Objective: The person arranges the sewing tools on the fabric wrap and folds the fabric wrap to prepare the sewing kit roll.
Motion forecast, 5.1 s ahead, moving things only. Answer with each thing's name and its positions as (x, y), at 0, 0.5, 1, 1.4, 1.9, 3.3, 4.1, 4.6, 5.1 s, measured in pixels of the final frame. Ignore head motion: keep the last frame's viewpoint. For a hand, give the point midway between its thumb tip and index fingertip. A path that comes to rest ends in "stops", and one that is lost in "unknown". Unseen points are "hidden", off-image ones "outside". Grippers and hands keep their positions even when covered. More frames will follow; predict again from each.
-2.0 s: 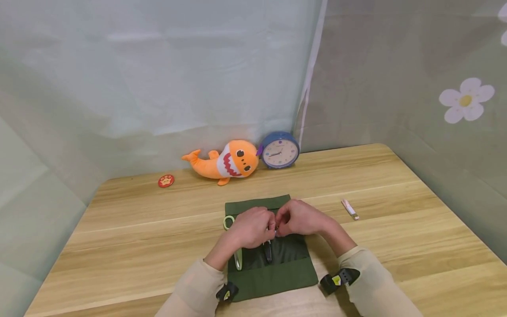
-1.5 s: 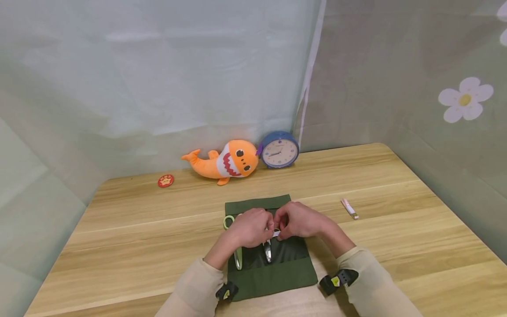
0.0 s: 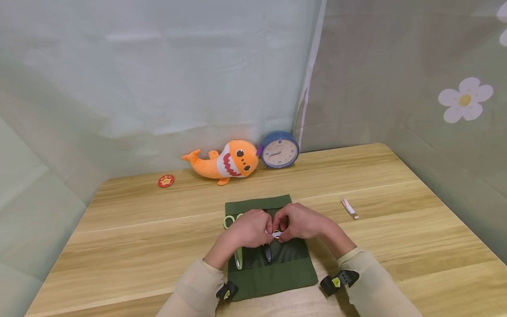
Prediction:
small pink-white needle tube: (350, 209) (350, 208) (349, 208) (348, 208) (329, 199) (297, 217) (295, 220) (295, 227) (296, 230)
left hand: (261, 239) (265, 237) (275, 227) (280, 232) (281, 234) (279, 231) stops
right hand: (270, 238) (312, 198) (345, 216) (345, 218) (328, 206) (290, 207) (287, 209) (286, 217) (285, 218)

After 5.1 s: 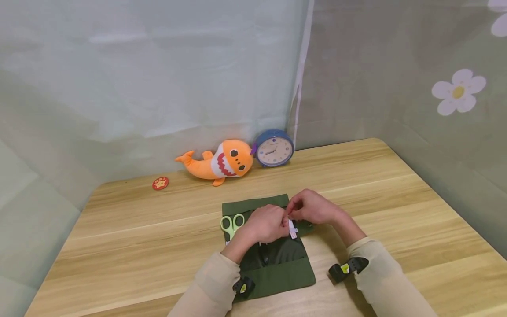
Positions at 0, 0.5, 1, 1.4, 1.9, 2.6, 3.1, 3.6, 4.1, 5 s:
small pink-white needle tube: (292, 229) (292, 231) (292, 233) (293, 233) (292, 232) (292, 232) (292, 232) (292, 232) (290, 224) (272, 206)
small metal thimble ring: hidden hidden hidden hidden hidden (273, 235) (273, 235) (273, 235) (274, 232) (270, 222)
left hand: (274, 230) (276, 232) (276, 231) (276, 232) (276, 227) (218, 200) (216, 204) (217, 205) (210, 216) (213, 241)
right hand: (281, 217) (282, 220) (282, 221) (282, 222) (287, 207) (299, 252) (300, 280) (300, 280) (308, 266) (303, 213)

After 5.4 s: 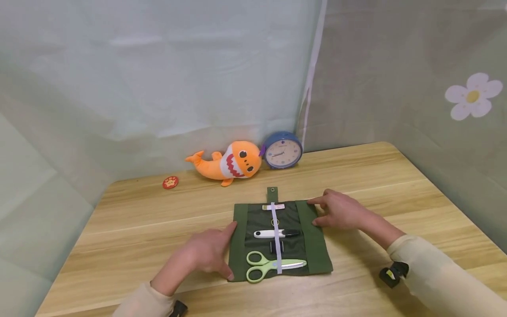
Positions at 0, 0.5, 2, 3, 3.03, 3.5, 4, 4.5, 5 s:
green fabric sewing wrap with tools: (279, 239) (278, 238) (279, 239) (276, 229) (276, 228) (276, 223) stops
left hand: (225, 250) (227, 253) (234, 274) (229, 263) (229, 260) (226, 235) (224, 234) (227, 236) (230, 236)
right hand: (303, 213) (299, 210) (312, 258) (316, 239) (316, 238) (312, 225) (305, 220) (303, 220) (299, 220)

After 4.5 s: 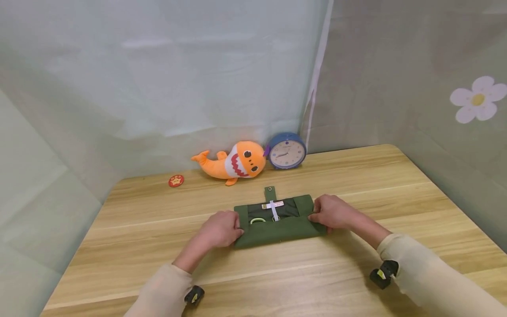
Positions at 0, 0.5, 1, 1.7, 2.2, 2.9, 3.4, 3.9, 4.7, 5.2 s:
green fabric sewing wrap with tools: (278, 222) (277, 222) (277, 222) (278, 222) (277, 218) (275, 208) stops
left hand: (231, 234) (233, 233) (232, 237) (232, 243) (231, 233) (227, 213) (229, 210) (242, 212) (235, 206) (230, 209)
right hand: (306, 220) (301, 219) (304, 224) (309, 225) (308, 219) (302, 201) (299, 199) stops

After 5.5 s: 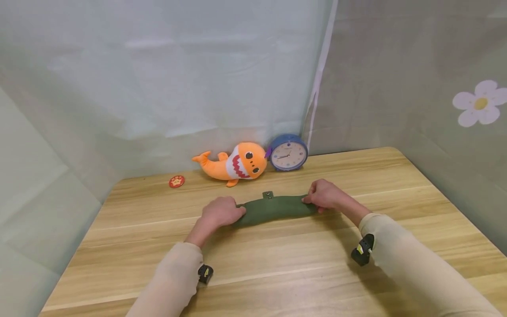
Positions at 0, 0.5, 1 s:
left hand: (230, 214) (261, 205) (261, 205)
right hand: (299, 201) (299, 202) (272, 189)

